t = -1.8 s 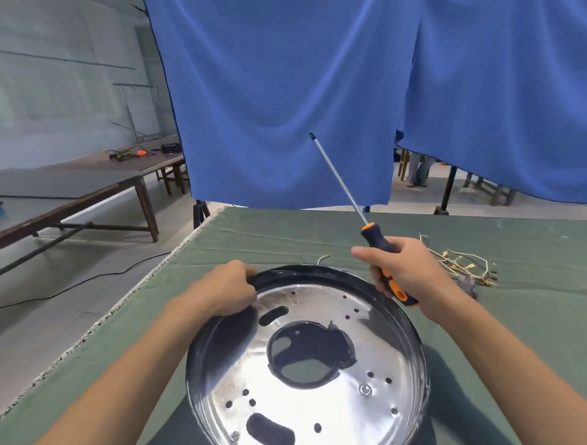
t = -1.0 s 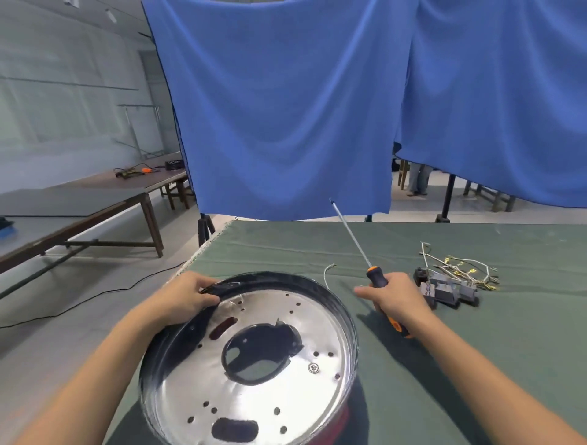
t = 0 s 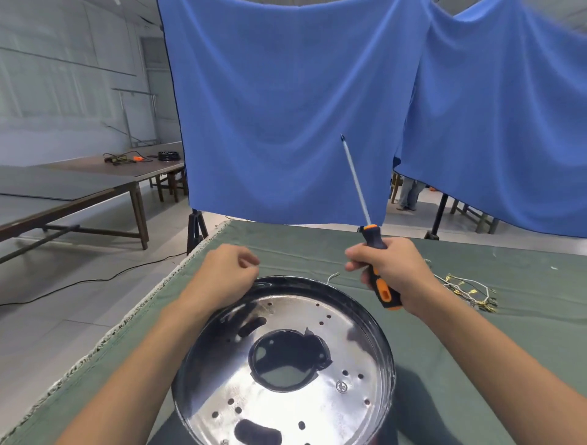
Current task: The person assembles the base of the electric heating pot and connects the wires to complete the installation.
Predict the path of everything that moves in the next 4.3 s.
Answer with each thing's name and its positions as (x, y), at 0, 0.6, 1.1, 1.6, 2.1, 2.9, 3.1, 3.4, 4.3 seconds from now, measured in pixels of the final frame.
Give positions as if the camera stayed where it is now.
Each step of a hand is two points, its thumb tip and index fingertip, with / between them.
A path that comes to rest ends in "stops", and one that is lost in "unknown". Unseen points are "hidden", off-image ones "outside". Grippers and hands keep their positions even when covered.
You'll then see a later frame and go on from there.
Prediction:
round red and metal pot base: (284, 369) (284, 369) (284, 369) (284, 369) (284, 369) (284, 369) (284, 369) (285, 368) (297, 306)
black and orange screwdriver: (370, 227) (345, 231) (339, 226) (340, 257) (356, 287) (380, 301) (379, 298) (389, 292) (408, 223)
small silver screw: hidden (318, 244) (316, 246) (286, 238) (253, 230) (277, 232) (284, 224) (314, 211) (321, 109)
left hand: (254, 267)/(261, 265) (319, 244)/(322, 254) (318, 251)/(322, 257) (268, 230)/(271, 232) (256, 233)/(263, 233) (276, 235)/(285, 237) (276, 235)/(295, 240) (275, 293)/(271, 282) (236, 233)/(247, 243)
right hand: (345, 252)/(349, 256) (312, 242)/(312, 245) (315, 242)/(324, 253) (334, 262)/(343, 270) (350, 300)/(349, 277) (378, 299)/(362, 301) (376, 295)/(364, 298) (385, 289)/(375, 295) (409, 222)/(392, 224)

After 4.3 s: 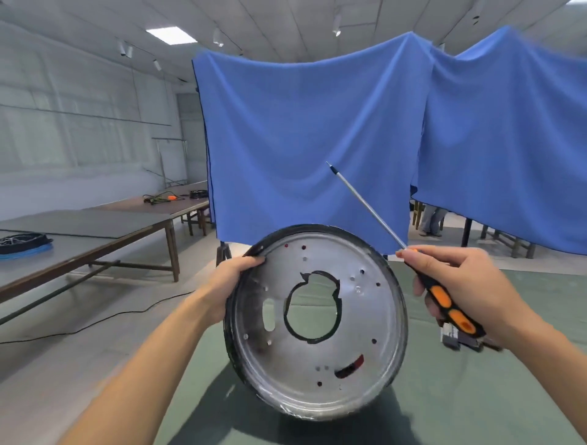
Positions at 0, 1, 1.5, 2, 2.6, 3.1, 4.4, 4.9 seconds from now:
round red and metal pot base: (316, 321) (323, 314) (327, 315) (330, 315) (331, 316) (332, 316) (324, 304) (327, 303)
black and orange screwdriver: (405, 250) (390, 311) (386, 308) (392, 304) (397, 303) (396, 301) (398, 272) (400, 273)
small silver screw: (328, 164) (293, 259) (289, 255) (292, 252) (292, 253) (293, 253) hidden hidden
left hand: (265, 262)/(274, 271) (266, 283)/(265, 280) (273, 273)/(273, 281) (272, 272)/(278, 276) (272, 273)/(279, 277) (272, 275)/(281, 282) (276, 269)/(279, 240) (277, 267)/(280, 240)
right hand: (405, 248)/(392, 250) (380, 315)/(376, 318) (377, 311)/(378, 322) (381, 306)/(385, 318) (384, 303)/(393, 319) (382, 302)/(395, 320) (389, 265)/(414, 297) (384, 285)/(414, 299)

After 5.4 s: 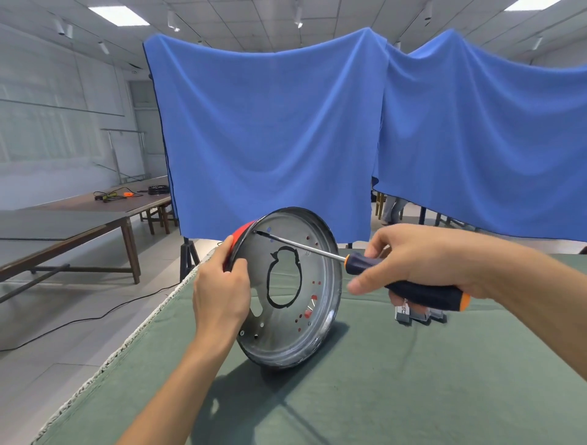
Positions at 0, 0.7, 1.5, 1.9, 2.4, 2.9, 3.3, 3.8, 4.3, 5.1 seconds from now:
round red and metal pot base: (286, 288) (286, 287) (282, 283) (284, 282) (284, 284) (282, 284) (281, 283) (282, 284) (281, 283) (273, 283)
black and orange screwdriver: (350, 261) (355, 261) (336, 272) (345, 267) (351, 267) (348, 269) (347, 266) (352, 259) (349, 254) (334, 249)
left hand: (238, 262)/(241, 230) (236, 264)/(243, 231) (230, 274)/(235, 234) (237, 275)/(235, 232) (235, 274)/(234, 235) (232, 272)/(234, 232) (232, 273)/(233, 232) (233, 271)/(232, 231) (231, 272)/(228, 233) (218, 273)/(221, 236)
right hand: (340, 293)/(372, 283) (346, 256)/(362, 283) (326, 274)/(346, 297) (341, 254)/(360, 284) (345, 260)/(365, 298) (342, 290)/(366, 288) (334, 272)/(360, 288) (353, 278)/(378, 266) (333, 267)/(375, 275) (325, 254)/(351, 253)

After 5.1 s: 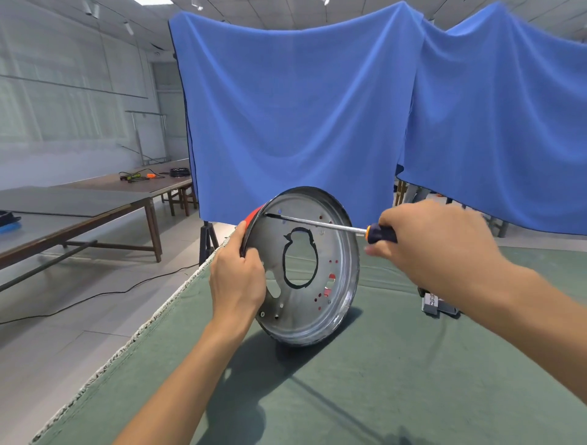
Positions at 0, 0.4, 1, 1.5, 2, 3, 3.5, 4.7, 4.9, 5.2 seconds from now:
round red and metal pot base: (301, 266) (302, 266) (272, 248) (268, 246) (260, 246) (319, 266) (325, 282) (301, 301) (303, 310) (306, 317)
black and orange screwdriver: (370, 233) (368, 233) (399, 232) (359, 285) (338, 289) (402, 253) (394, 253) (380, 214) (377, 222) (372, 217)
left hand: (247, 253)/(250, 215) (248, 253)/(248, 213) (219, 275)/(221, 265) (236, 278)/(242, 277) (231, 285)/(237, 278) (262, 305)/(265, 292) (261, 259)/(266, 268) (235, 251)/(243, 267) (236, 268)/(238, 270) (258, 257)/(258, 255)
right hand: (360, 238)/(388, 239) (356, 244)/(394, 250) (392, 242)/(416, 263) (340, 297)/(351, 300) (324, 308)/(334, 307) (378, 263)/(381, 267) (381, 265)/(384, 275) (361, 225)/(364, 235) (360, 231)/(363, 239) (354, 223)/(357, 231)

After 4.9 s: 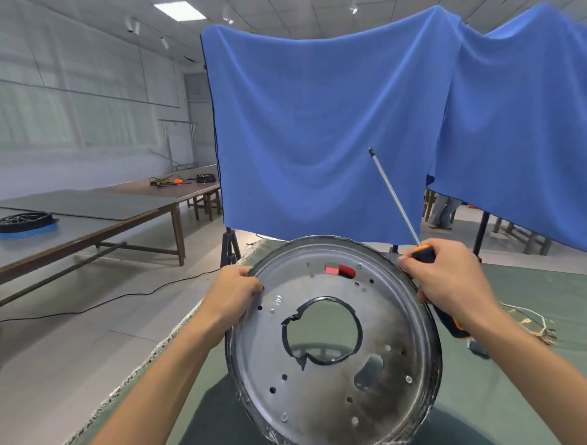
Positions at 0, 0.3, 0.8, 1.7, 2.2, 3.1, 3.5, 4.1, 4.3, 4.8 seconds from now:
round red and metal pot base: (332, 343) (336, 353) (339, 346) (363, 347) (381, 355) (408, 380) (405, 377) (398, 377) stops
black and orange screwdriver: (420, 247) (415, 241) (430, 231) (383, 282) (350, 290) (338, 307) (343, 300) (342, 299) (341, 297) (337, 298)
left hand: (259, 289)/(261, 292) (284, 281)/(283, 276) (277, 263)/(274, 282) (294, 259)/(315, 266) (317, 280)/(328, 290) (319, 307)/(328, 327) (326, 298)/(332, 327) (328, 291)/(339, 333) (327, 290)/(334, 333) (326, 291)/(335, 329)
right hand: (399, 255)/(403, 265) (393, 247)/(396, 256) (403, 238)/(409, 248) (352, 307)/(363, 310) (322, 317)/(325, 318) (313, 328)/(321, 339) (317, 323)/(322, 331) (316, 323)/(318, 331) (315, 320)/(319, 329) (314, 319)/(319, 332)

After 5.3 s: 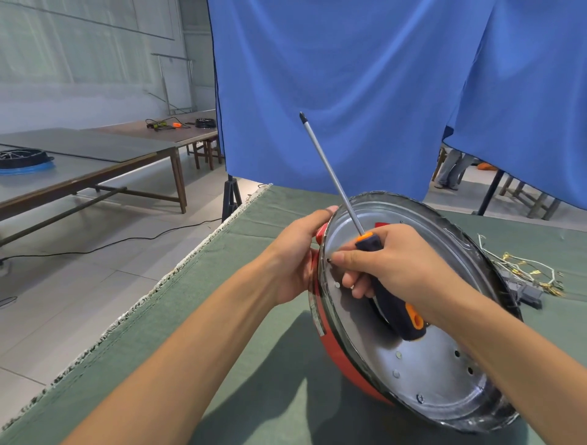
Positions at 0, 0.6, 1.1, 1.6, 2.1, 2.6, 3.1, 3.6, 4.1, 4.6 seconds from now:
round red and metal pot base: (414, 312) (416, 310) (422, 310) (421, 310) (420, 311) (420, 312) (424, 323) (419, 329) stops
black and orange screwdriver: (363, 235) (362, 234) (354, 238) (357, 241) (357, 243) (352, 246) (329, 263) (363, 223) (373, 204) (386, 239)
small silver screw: (329, 261) hidden hidden hidden hidden hidden hidden hidden (333, 218) (276, 205)
left hand: (340, 209)/(354, 252) (338, 210)/(351, 264) (337, 213)/(347, 269) (335, 216)/(351, 268) (336, 220)/(356, 265) (332, 227)/(355, 255) (313, 246)/(325, 275) (313, 232)/(319, 250) (333, 219)/(338, 220) (273, 207)/(283, 207)
right hand: (328, 254)/(334, 264) (329, 253)/(335, 266) (328, 257)/(334, 274) (326, 260)/(331, 274) (327, 258)/(334, 273) (332, 267)/(334, 279) (319, 285)/(323, 299) (335, 240)/(339, 248) (334, 208)/(349, 231) (376, 238)/(395, 252)

